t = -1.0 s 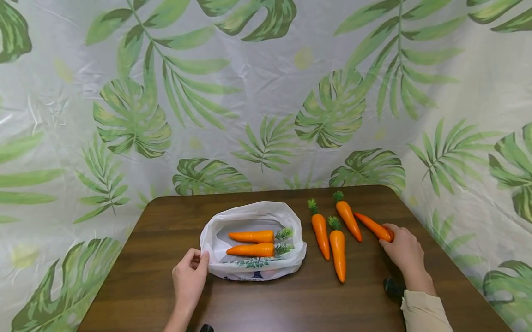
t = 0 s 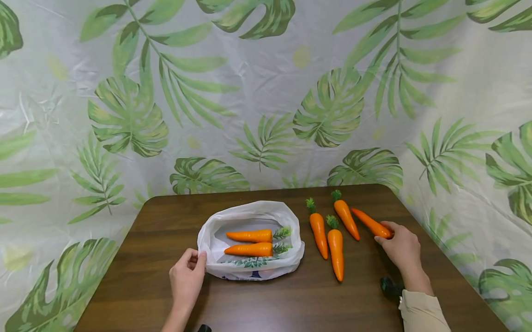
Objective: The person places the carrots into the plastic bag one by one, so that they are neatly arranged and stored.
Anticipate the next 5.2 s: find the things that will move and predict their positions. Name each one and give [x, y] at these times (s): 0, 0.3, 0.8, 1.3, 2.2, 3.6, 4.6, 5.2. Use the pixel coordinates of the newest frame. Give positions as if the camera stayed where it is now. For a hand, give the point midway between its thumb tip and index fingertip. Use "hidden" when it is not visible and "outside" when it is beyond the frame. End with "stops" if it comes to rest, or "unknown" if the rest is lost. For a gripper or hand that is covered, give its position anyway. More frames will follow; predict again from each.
orange toy carrot: [373, 225] [371, 223] [362, 221] [348, 219] [320, 211] [267, 214] [252, 219] [249, 224]
right hand: [380, 229] [377, 227] [368, 225] [355, 223] [328, 215] [277, 215] [260, 219] [259, 222]

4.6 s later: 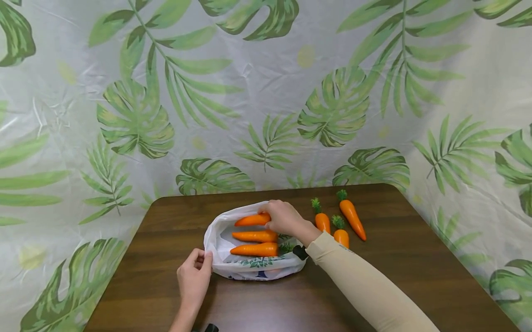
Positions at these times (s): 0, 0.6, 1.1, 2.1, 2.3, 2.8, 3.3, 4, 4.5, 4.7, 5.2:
right hand: [266, 219] [264, 222] [268, 216] [304, 203] [315, 204] [339, 207] [350, 210] [354, 216] stops

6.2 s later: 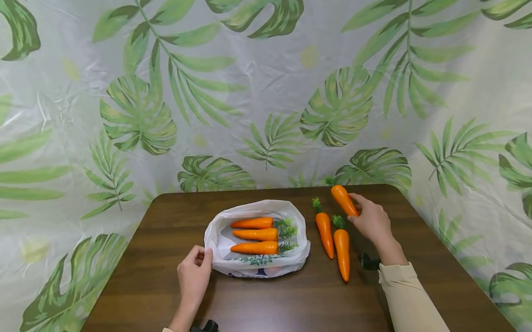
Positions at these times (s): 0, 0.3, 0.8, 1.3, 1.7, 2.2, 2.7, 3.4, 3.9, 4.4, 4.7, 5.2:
orange toy carrot: [347, 203] [339, 200] [322, 202] [301, 207] [288, 211] [274, 218] [264, 223] [253, 222] stops
right hand: [351, 205] [345, 203] [329, 204] [310, 209] [298, 212] [286, 216] [275, 218] [264, 217] [264, 219] [265, 214] [272, 213] [290, 213]

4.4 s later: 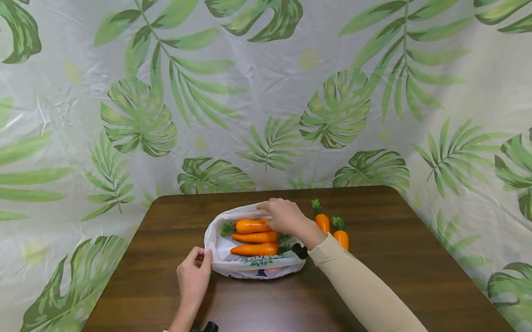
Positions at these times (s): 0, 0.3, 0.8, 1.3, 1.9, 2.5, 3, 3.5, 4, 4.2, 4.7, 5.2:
orange toy carrot: [342, 240] [342, 240] [342, 240] [342, 240] [342, 240] [343, 256] [346, 257] [344, 256] [343, 254] [341, 253] [340, 246] [341, 236]
right hand: [265, 216] [272, 214] [290, 214] [316, 220] [337, 236] [341, 242] [341, 242] [341, 242] [341, 242] [341, 242] [344, 240] [344, 232]

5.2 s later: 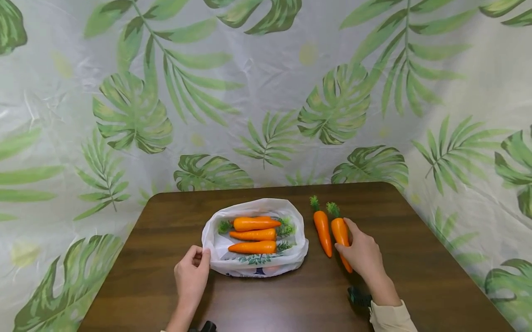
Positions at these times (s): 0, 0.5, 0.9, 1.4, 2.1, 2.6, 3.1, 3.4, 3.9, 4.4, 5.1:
orange toy carrot: [343, 242] [340, 238] [335, 236] [320, 227] [288, 224] [268, 227] [255, 231] [251, 235] stops
right hand: [343, 230] [341, 227] [335, 225] [321, 219] [288, 220] [270, 223] [261, 227] [256, 231] [248, 235] [251, 232] [275, 214]

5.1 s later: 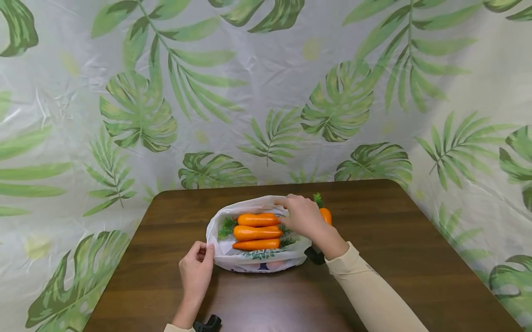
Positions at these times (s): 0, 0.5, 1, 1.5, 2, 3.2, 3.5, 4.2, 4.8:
orange toy carrot: [327, 217] [327, 217] [327, 217] [327, 217] [324, 228] [324, 231] [324, 228] [316, 216] [295, 214]
right hand: [279, 211] [300, 206] [319, 210] [324, 217] [326, 219] [326, 220] [328, 219] [322, 206] [307, 203]

